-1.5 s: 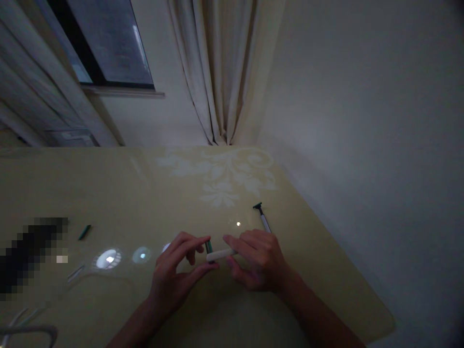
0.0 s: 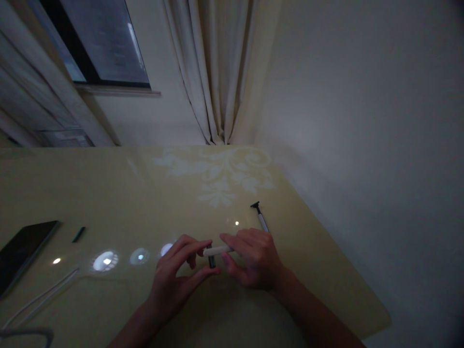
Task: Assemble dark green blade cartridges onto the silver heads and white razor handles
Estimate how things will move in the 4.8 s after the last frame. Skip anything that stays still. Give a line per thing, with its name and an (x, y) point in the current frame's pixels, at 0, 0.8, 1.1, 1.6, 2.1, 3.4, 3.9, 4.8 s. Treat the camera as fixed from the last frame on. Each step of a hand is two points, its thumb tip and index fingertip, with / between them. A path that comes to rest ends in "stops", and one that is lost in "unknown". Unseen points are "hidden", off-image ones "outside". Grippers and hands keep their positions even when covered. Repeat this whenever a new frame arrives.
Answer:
dark green blade cartridge: (212, 259) (209, 253) (207, 251) (208, 251) (209, 247) (210, 240) (208, 244) (208, 239)
white toothbrush with dark bristles: (225, 248) (225, 251) (222, 257) (224, 250) (225, 241) (226, 232) (222, 237) (217, 246)
left hand: (216, 265)/(212, 242) (214, 262)/(210, 239) (211, 258)/(209, 238) (212, 258)/(208, 238) (212, 255)/(209, 236) (214, 247)/(209, 229) stops
right hand: (226, 252)/(223, 237) (225, 255)/(222, 239) (224, 259)/(221, 242) (224, 256)/(221, 240) (221, 250)/(217, 238) (220, 240)/(218, 230) (221, 241)/(217, 229) (217, 248)/(214, 235)

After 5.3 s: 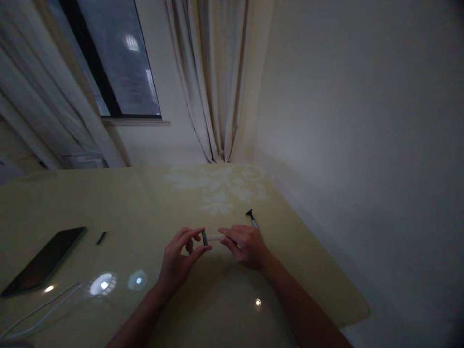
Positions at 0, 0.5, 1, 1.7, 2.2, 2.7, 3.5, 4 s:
dark green blade cartridge: (204, 238) (210, 245) (207, 238) (241, 218) (246, 220) (246, 220) (187, 226) (187, 226)
white toothbrush with dark bristles: (223, 237) (221, 239) (254, 205) (266, 209) (265, 219) (264, 229) (265, 230) (261, 242)
left hand: (209, 243)/(205, 229) (212, 249)/(210, 233) (212, 245)/(210, 232) (241, 221)/(237, 214) (245, 224)/(241, 216) (245, 224)/(241, 217) (237, 242)/(234, 246) (194, 239)/(198, 240)
right hand: (219, 242)/(216, 234) (220, 241)/(217, 234) (251, 210)/(246, 205) (257, 208)/(258, 210) unknown

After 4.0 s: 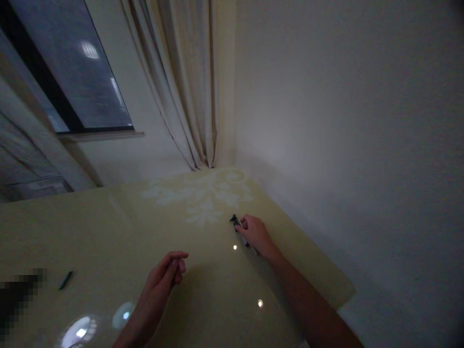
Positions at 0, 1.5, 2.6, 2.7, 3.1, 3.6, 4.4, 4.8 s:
white toothbrush with dark bristles: (252, 246) (180, 239) stops
razor handle with silver head: (241, 233) (195, 244) (205, 259) (205, 257) (204, 259) (203, 263) (203, 262) (209, 254)
dark green blade cartridge: (233, 217) (194, 224) (194, 258) (195, 255) (194, 259) (193, 263) (192, 258) (192, 259)
left hand: (180, 259)/(186, 259) (197, 257)/(193, 265) (195, 273)/(199, 254) (196, 271)/(198, 249) (195, 278)/(197, 255) (196, 285)/(199, 258) (198, 277)/(195, 253) (198, 278)/(197, 254)
right hand: (238, 228)/(240, 227) (205, 238)/(201, 241) (208, 253)/(209, 280) (207, 253)/(212, 278) (206, 257)/(207, 280) (205, 263)/(210, 284) (205, 261)/(213, 282) (211, 252)/(214, 275)

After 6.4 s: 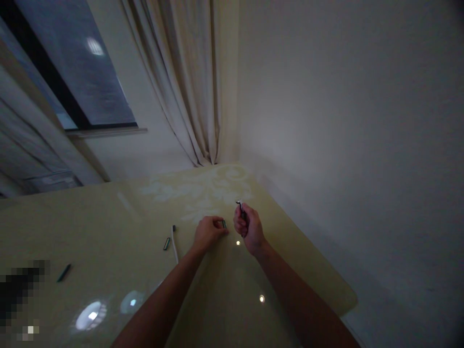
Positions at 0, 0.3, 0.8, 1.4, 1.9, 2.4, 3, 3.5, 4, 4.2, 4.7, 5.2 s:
dark green blade cartridge: (167, 244) (167, 244) (167, 244) (181, 245) (199, 263) (204, 255) (202, 257) (199, 255) (199, 258) (200, 259) (185, 252) (189, 259)
razor handle with silver head: (243, 215) (241, 214) (229, 226) (213, 237) (211, 245) (216, 242) (219, 243) (217, 243) (216, 247) (215, 249) (210, 257) (199, 264)
right hand: (242, 203)/(239, 215) (239, 205)/(237, 216) (227, 216)/(225, 232) (203, 241)/(208, 251) (200, 252)/(200, 262) (204, 241)/(205, 251) (200, 245)/(206, 253) (199, 248)/(205, 256) (201, 255)/(205, 261) (200, 257)/(205, 263) (204, 245)/(207, 273) (197, 258)/(209, 279)

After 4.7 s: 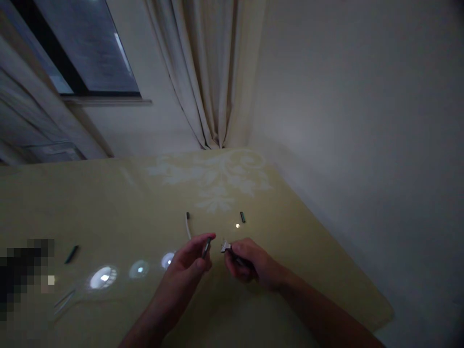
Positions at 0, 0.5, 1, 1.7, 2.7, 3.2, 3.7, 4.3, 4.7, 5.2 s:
dark green blade cartridge: (207, 247) (211, 256) (212, 259) (212, 259) (213, 265) (214, 267) (214, 262) (213, 264) (213, 262) (213, 254)
razor handle with silver head: (236, 256) (226, 266) (226, 265) (225, 265) (225, 268) (225, 271) (226, 265) (226, 267) (225, 267) (229, 262)
left hand: (205, 258)/(210, 237) (207, 268)/(215, 244) (210, 272)/(219, 247) (211, 275)/(215, 247) (219, 280)/(217, 251) (219, 287)/(217, 253) (213, 281)/(215, 249) (216, 283)/(217, 252) (216, 277)/(220, 249) (217, 268)/(219, 241)
right hand: (231, 243)/(232, 273) (227, 261)/(236, 282) (226, 259)/(235, 282) (226, 259)/(232, 283) (224, 264)/(235, 286) (226, 267)/(231, 293) (227, 260)/(229, 286) (229, 263)/(229, 289) (227, 264)/(229, 289) (225, 253)/(233, 272)

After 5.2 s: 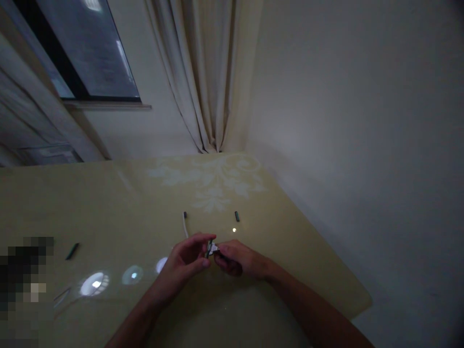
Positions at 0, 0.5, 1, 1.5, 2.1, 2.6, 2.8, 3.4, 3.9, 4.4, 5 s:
dark green blade cartridge: (209, 248) (209, 244) (209, 246) (208, 248) (209, 250) (209, 250) (210, 251) (210, 251) (212, 251) (212, 243) (219, 238)
razor handle with silver head: (223, 255) (221, 251) (220, 251) (221, 253) (221, 254) (221, 253) (221, 254) (221, 255) (222, 255) (221, 250) (233, 243)
left hand: (212, 261)/(214, 237) (210, 254)/(214, 235) (211, 256)/(213, 237) (211, 257)/(212, 237) (212, 261)/(213, 240) (212, 261)/(212, 240) (212, 262)/(214, 241) (212, 264)/(212, 242) (211, 264)/(212, 239) (210, 261)/(212, 235) (195, 241)/(187, 247)
right hand: (219, 246)/(227, 265) (218, 244)/(226, 262) (218, 245)/(227, 263) (219, 245)/(230, 263) (221, 249)/(232, 265) (222, 248)/(232, 266) (222, 250)/(232, 267) (221, 251)/(231, 268) (222, 250)/(232, 266) (219, 250)/(228, 265) (221, 240)/(218, 238)

